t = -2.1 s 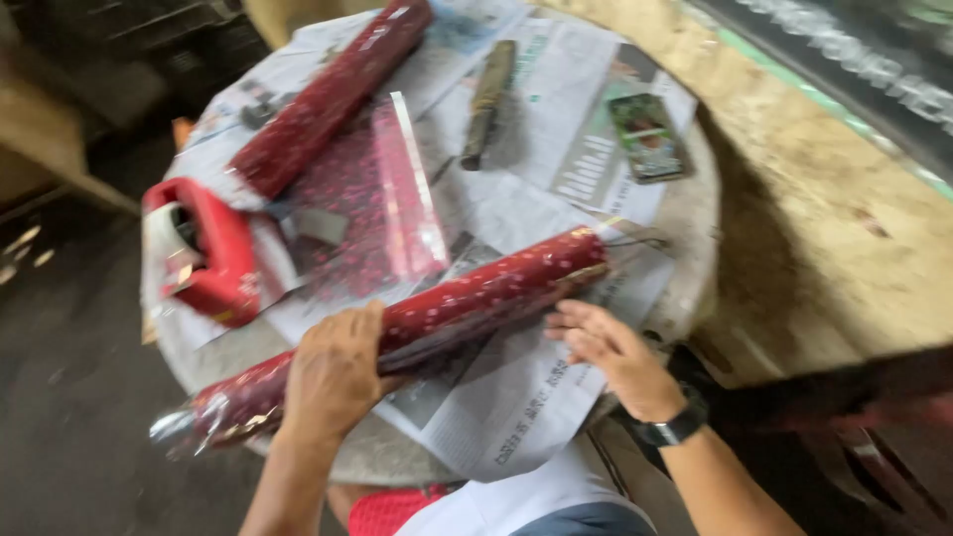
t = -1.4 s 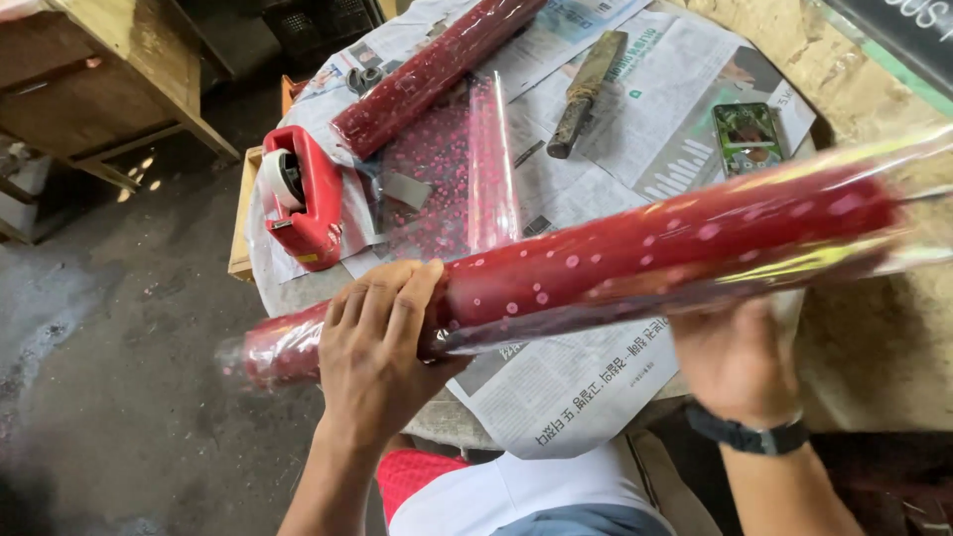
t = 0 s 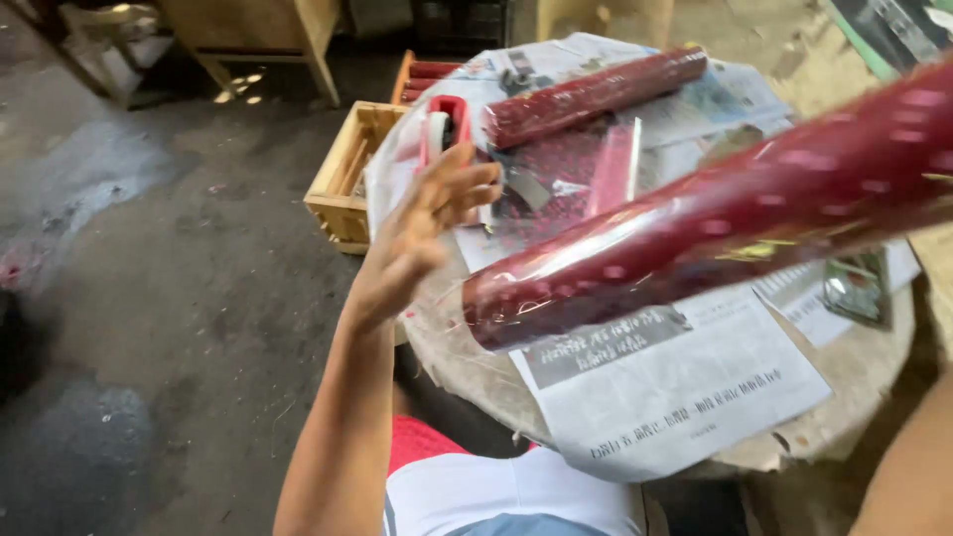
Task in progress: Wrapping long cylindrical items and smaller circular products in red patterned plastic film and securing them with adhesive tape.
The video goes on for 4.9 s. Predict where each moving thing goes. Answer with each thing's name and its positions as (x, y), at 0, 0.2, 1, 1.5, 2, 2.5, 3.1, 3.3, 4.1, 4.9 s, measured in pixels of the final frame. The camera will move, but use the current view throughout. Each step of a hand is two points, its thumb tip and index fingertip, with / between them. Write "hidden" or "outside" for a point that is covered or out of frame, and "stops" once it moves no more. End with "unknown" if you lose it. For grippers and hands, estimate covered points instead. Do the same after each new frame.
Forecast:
long red candle wrapped in dotted plastic film: (677, 243) (637, 245) (349, 262) (513, 242) (646, 341) (572, 291) (574, 274) (586, 262) (568, 285) (557, 283)
left hand: (435, 254)/(467, 151) (451, 382)/(503, 283) (54, 489)/(19, 275) (497, 318)/(428, 261) (517, 432)/(558, 392) (556, 431)/(549, 368) (593, 361)/(563, 325) (610, 352)/(562, 316) (499, 400)/(517, 375) (516, 438)/(519, 431)

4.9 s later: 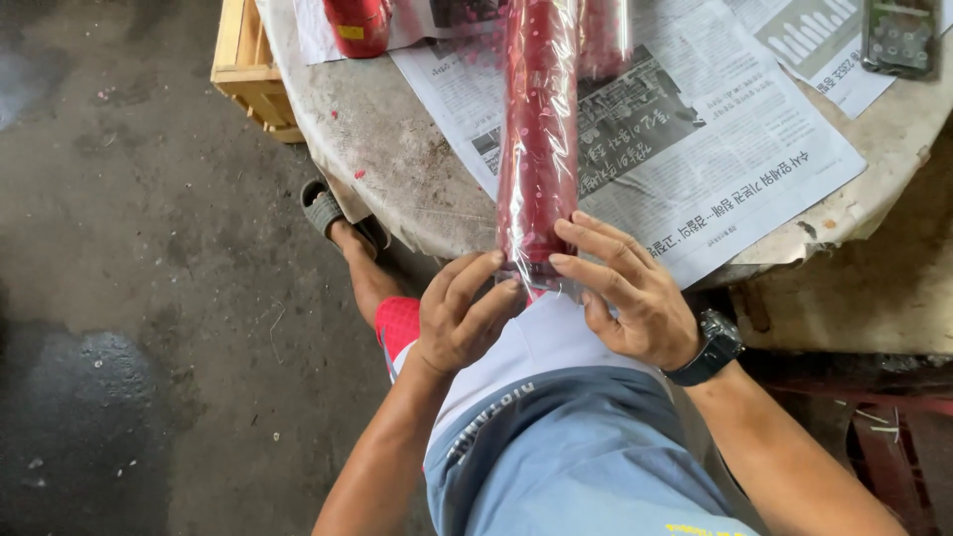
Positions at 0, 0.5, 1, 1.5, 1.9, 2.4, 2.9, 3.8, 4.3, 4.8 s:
long red candle wrapped in dotted plastic film: (541, 82) (524, 96) (520, 116) (518, 107) (517, 107) (512, 118) (512, 107) (528, 114) (524, 99) (524, 101)
left hand: (518, 294)/(520, 285) (520, 303)/(530, 295) (510, 375)/(533, 303) (503, 323)/(525, 285) (512, 322)/(526, 302) (542, 330)/(532, 320) (555, 293)/(543, 296) (486, 308)/(474, 297) (536, 279)/(528, 280) (532, 275)/(522, 279)
right hand: (585, 284)/(544, 261) (587, 288)/(534, 287) (583, 292)/(561, 263) (578, 251)/(559, 226) (533, 280)/(530, 238) (530, 274)/(531, 245) (536, 276)/(543, 250) (541, 271)/(549, 245) (538, 268)/(544, 243) (537, 265)/(532, 253)

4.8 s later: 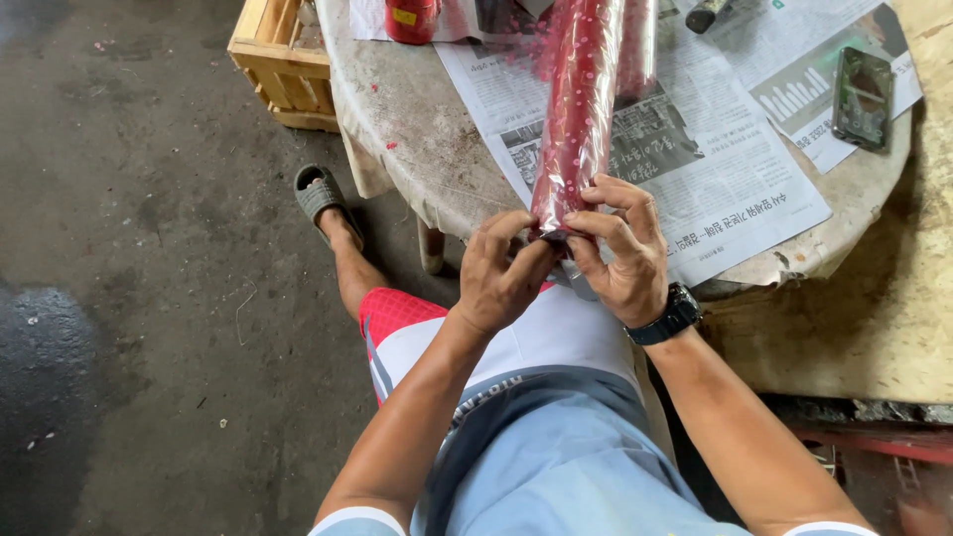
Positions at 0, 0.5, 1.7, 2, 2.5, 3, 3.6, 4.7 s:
long red candle wrapped in dotted plastic film: (585, 77) (578, 79) (578, 78) (578, 81) (582, 84) (587, 82) (580, 96) (570, 99)
left hand: (558, 244)/(548, 247) (561, 244)/(550, 240) (559, 247)/(552, 241) (543, 277)/(517, 243) (587, 271)/(536, 207) (578, 287)/(546, 266) (580, 268)/(563, 266) (550, 262)/(539, 247)
right hand: (571, 229)/(570, 216) (571, 236)/(568, 245) (570, 255)/(575, 252) (572, 252)/(567, 250) (577, 253)/(567, 247) (572, 252)/(573, 248) (571, 252)/(567, 243) (573, 250)/(566, 252)

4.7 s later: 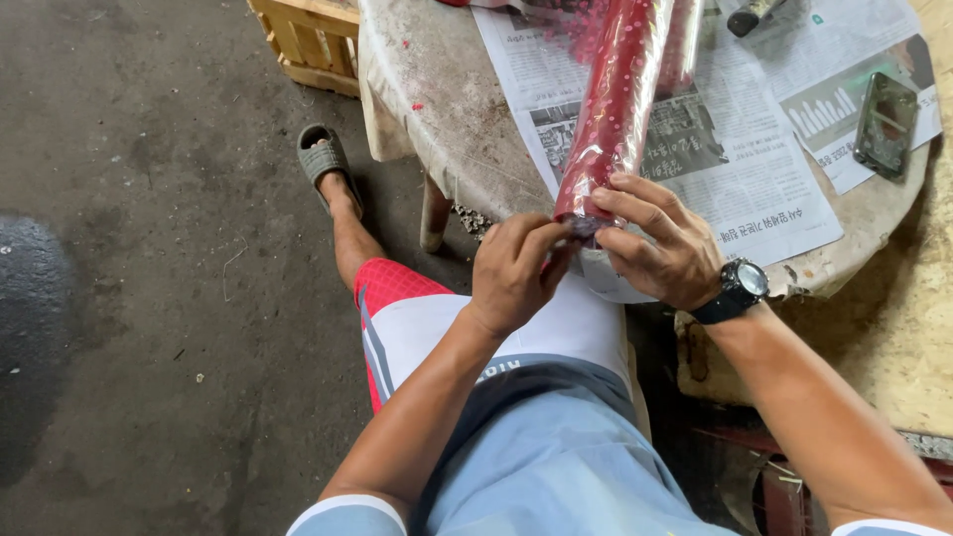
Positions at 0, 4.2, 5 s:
long red candle wrapped in dotted plastic film: (622, 74) (413, 233) (460, 306)
left hand: (573, 244)/(566, 226) (440, 117)/(364, 11) (700, 279)/(597, 257)
right hand: (602, 232)/(596, 233) (507, 270)/(493, 284) (506, 300)/(498, 301)

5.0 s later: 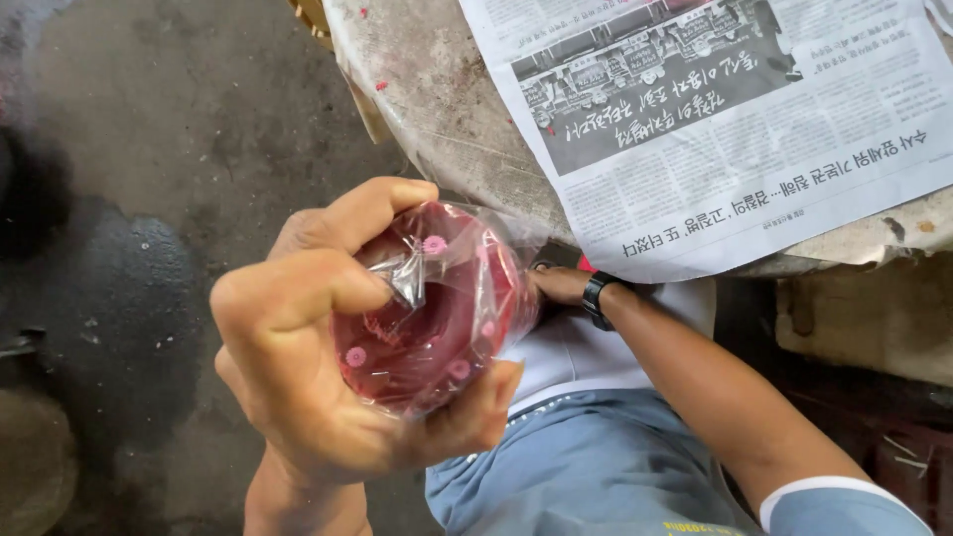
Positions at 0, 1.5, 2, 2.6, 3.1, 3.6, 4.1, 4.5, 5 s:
long red candle wrapped in dotted plastic film: (439, 305) (609, 299) (640, 290) (664, 406) (703, 470) (684, 507) outside outside outside
left hand: (514, 370)/(386, 341) (724, 397)/(599, 340) (770, 533)/(623, 196) unknown
right hand: (533, 274)/(531, 272) (559, 319)/(570, 302) (573, 365)/(590, 312) (676, 457)/(813, 254) (670, 524)/(693, 265) outside/(709, 277) outside/(742, 352) outside/(775, 403) outside/(775, 379)

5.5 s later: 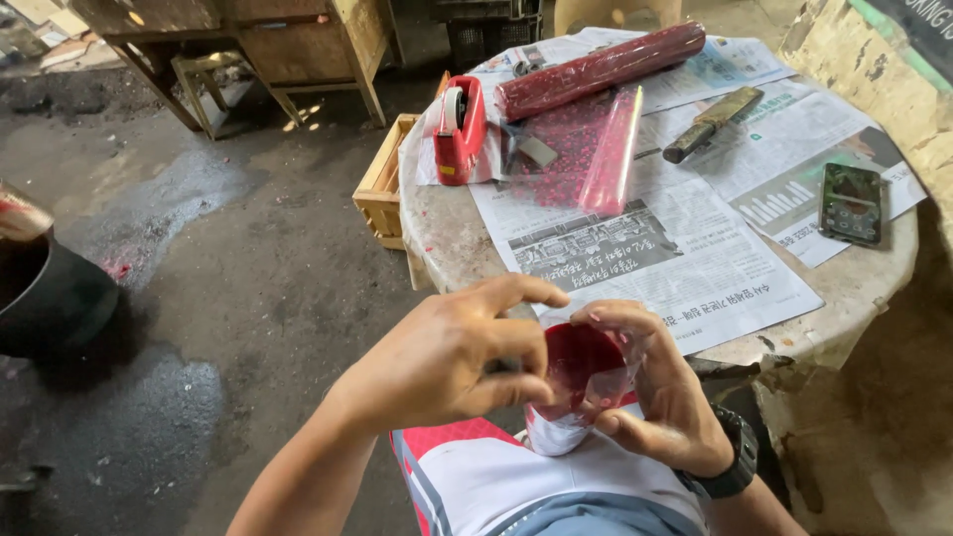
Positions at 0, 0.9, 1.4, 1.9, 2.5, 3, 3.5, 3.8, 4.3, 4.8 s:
long red candle wrapped in dotted plastic film: (573, 387) (573, 392) (582, 386) (581, 392) (587, 394) (585, 394) (592, 399) (600, 397) (584, 395) (580, 397)
left hand: (549, 402)/(537, 380) (561, 358)/(559, 355) (581, 433)/(583, 367) (550, 365)/(526, 321) (597, 428)/(572, 372) (598, 429)/(573, 358) (600, 438)/(566, 373) (600, 372)/(569, 383) (565, 373)/(549, 373) (574, 399)/(558, 397)
right hand: (602, 416)/(595, 320) (613, 411)/(587, 369) (624, 393)/(599, 363) (616, 420)/(594, 367) (606, 429)/(589, 371) (605, 431)/(572, 358) (618, 433)/(580, 360) (604, 427)/(568, 364) (591, 421)/(561, 350) (644, 384)/(598, 361)

